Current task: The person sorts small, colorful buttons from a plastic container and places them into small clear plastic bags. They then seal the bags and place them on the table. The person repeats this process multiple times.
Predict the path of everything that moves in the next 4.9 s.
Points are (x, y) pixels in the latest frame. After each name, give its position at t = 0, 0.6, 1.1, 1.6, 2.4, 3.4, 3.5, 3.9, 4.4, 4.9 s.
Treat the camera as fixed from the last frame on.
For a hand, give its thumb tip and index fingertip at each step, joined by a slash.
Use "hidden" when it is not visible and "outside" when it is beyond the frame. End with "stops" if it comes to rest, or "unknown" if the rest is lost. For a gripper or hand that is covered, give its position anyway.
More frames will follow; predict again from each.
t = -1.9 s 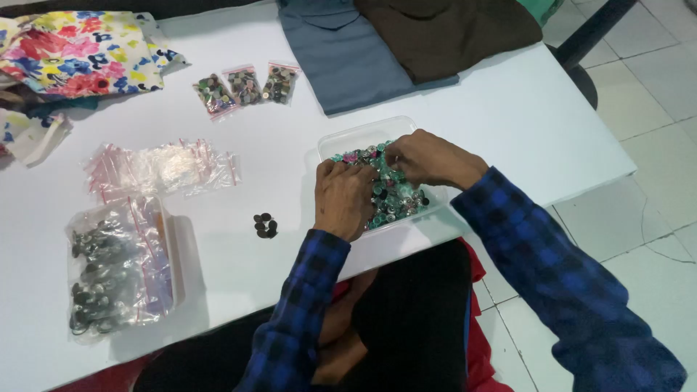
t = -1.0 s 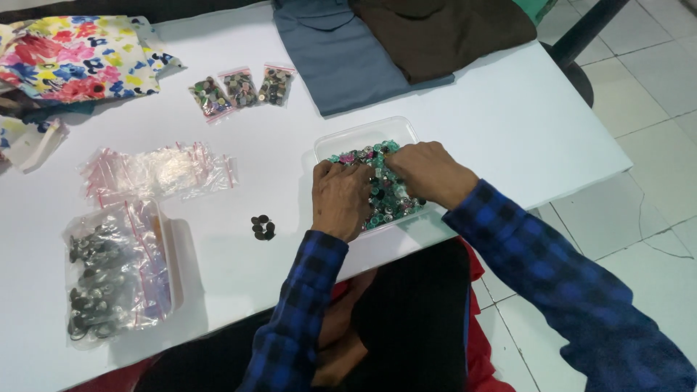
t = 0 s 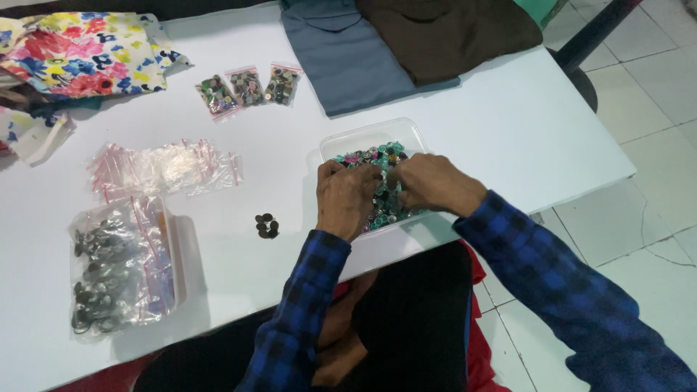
right hand: (402, 196)/(402, 191) (406, 169)/(408, 166) (397, 173)/(394, 171) (400, 197)/(398, 189) (401, 166)/(383, 155) (403, 189)/(405, 182) (405, 193)/(407, 183) (414, 166)/(409, 165) (402, 191)/(403, 184) (404, 179)/(393, 173)

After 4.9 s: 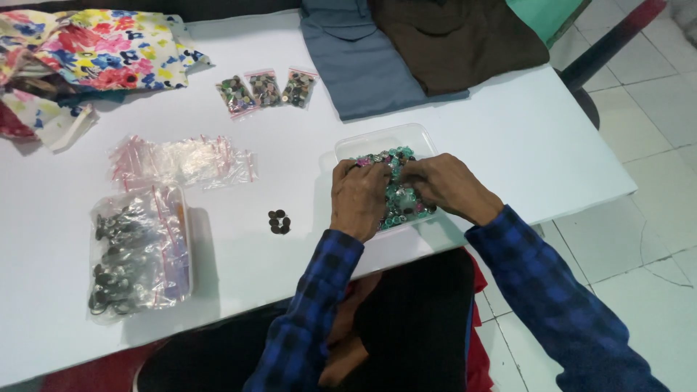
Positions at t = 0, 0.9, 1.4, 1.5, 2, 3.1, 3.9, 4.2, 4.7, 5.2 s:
small clear zip bag: hidden hidden hidden hidden hidden (246, 170) (247, 161) (246, 158) (264, 156) (265, 163)
left hand: (388, 176)/(390, 175) (286, 248)/(284, 244) (278, 244)/(278, 239) (276, 244)/(277, 237) (276, 247)/(274, 240) (245, 219)/(231, 193) (235, 206)/(223, 192) (227, 177)/(199, 174) (273, 180)/(260, 170) (263, 178)/(261, 176)
right hand: (414, 183)/(403, 177) (304, 241)/(295, 240) (296, 232)/(293, 229) (296, 232)/(292, 226) (295, 234)/(292, 222) (253, 172)/(260, 159) (257, 157)/(262, 158) (254, 168)/(265, 172) (281, 171)/(279, 172) (285, 179)/(271, 168)

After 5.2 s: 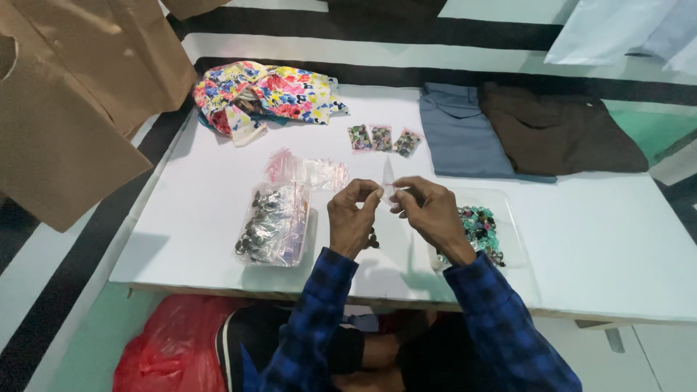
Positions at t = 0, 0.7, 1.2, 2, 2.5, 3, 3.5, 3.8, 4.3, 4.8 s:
small clear zip bag: (388, 181) (391, 199) (401, 219) (395, 234) (381, 239) (371, 236) (343, 224) (350, 233) stops
left hand: (381, 191)/(380, 189) (379, 206)/(393, 193) (387, 230)/(396, 219) (386, 236)/(385, 236) (373, 237)/(369, 235) (359, 233)/(358, 228) (333, 225)/(335, 220) (339, 235)/(342, 227) (344, 234)/(345, 227) (346, 232)/(345, 208)
right hand: (400, 194)/(391, 184) (401, 209)/(395, 211) (414, 229)/(407, 230) (405, 246)/(402, 243) (391, 247)/(389, 247) (372, 250)/(369, 240) (387, 245)/(380, 235) (384, 245)/(376, 236) (385, 248)/(379, 243) (385, 239)/(384, 230)

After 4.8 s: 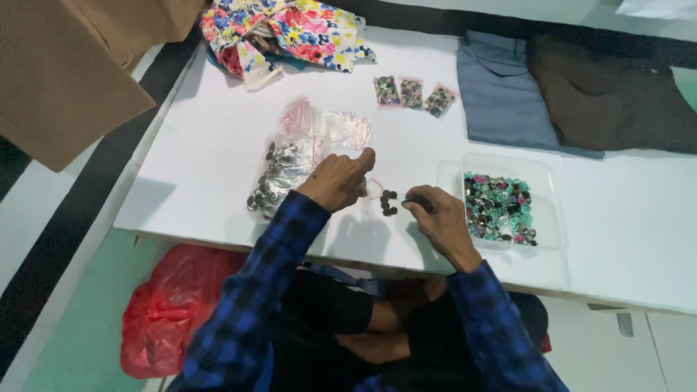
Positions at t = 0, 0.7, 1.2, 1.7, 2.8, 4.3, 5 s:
small clear zip bag: (372, 191) (365, 190) (361, 190) (362, 193) (368, 196) (367, 189) (354, 187)
bunch of dark round buttons: (388, 203) (388, 203) (389, 201) (390, 198) (374, 191) (370, 179) (354, 188)
left hand: (364, 193)/(366, 167) (357, 192)/(357, 173) (350, 194)/(353, 174) (354, 194)/(355, 187) (363, 197)/(362, 186) (361, 193)/(358, 183) (345, 186)/(344, 178)
right hand: (407, 204)/(406, 194) (404, 185)/(397, 177) (396, 208)/(393, 194) (398, 201)/(392, 193) (379, 186)/(375, 178) (369, 180)/(370, 171) (391, 205)/(388, 190)

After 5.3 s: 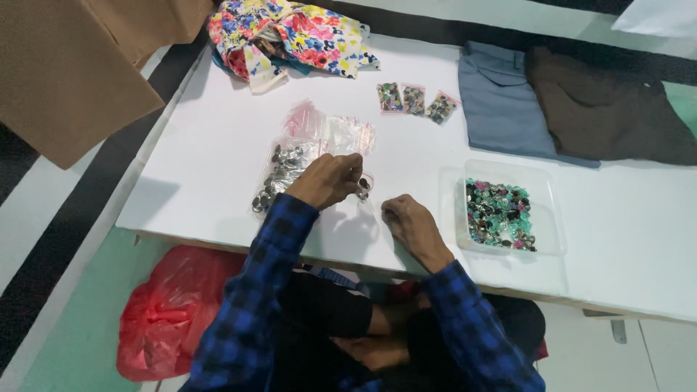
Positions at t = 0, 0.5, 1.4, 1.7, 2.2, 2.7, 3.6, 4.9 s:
small clear zip bag: (364, 188) (365, 190) (379, 190) (387, 191) (395, 187) (391, 195) (384, 196) (297, 157)
bunch of dark round buttons: (363, 189) (364, 192) (378, 193) (386, 193) (394, 192) (388, 204) (380, 206) (283, 156)
left hand: (353, 187)/(354, 180) (355, 191)/(357, 181) (373, 191)/(373, 179) (379, 189)/(383, 178) (390, 190)/(388, 185) (389, 180)/(390, 164) (385, 179)/(382, 179) (286, 144)/(277, 130)
right hand: (386, 215)/(383, 206) (392, 201)/(394, 195) (379, 197)/(383, 180) (391, 192)/(389, 186) (410, 185)/(404, 182) (399, 194)/(399, 173) (395, 176)/(389, 180) (306, 172)/(321, 148)

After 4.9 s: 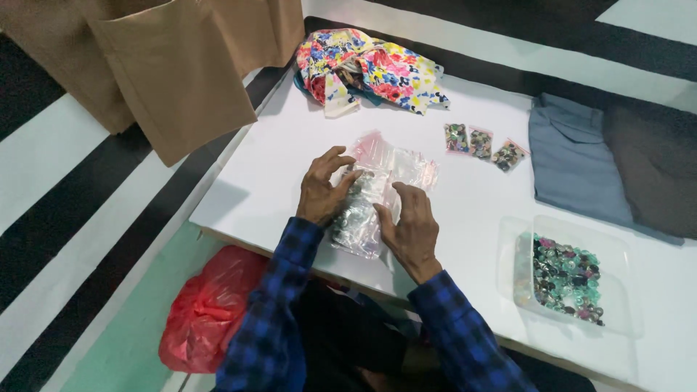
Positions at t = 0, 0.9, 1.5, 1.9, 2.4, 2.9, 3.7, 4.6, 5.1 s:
left hand: (361, 174)/(354, 160) (348, 188)/(349, 173) (347, 187)/(347, 172) (345, 186)/(345, 172) (342, 188)/(343, 174) (341, 184)/(338, 170) (552, 266)/(566, 265) (527, 268)/(541, 264) (548, 258)/(576, 255)
right hand: (377, 204)/(395, 184) (361, 221)/(372, 190) (363, 220)/(373, 189) (364, 220)/(373, 187) (364, 220)/(376, 184) (368, 224)/(383, 183) (588, 278)/(575, 266) (577, 253)/(580, 236) (570, 296)/(564, 279)

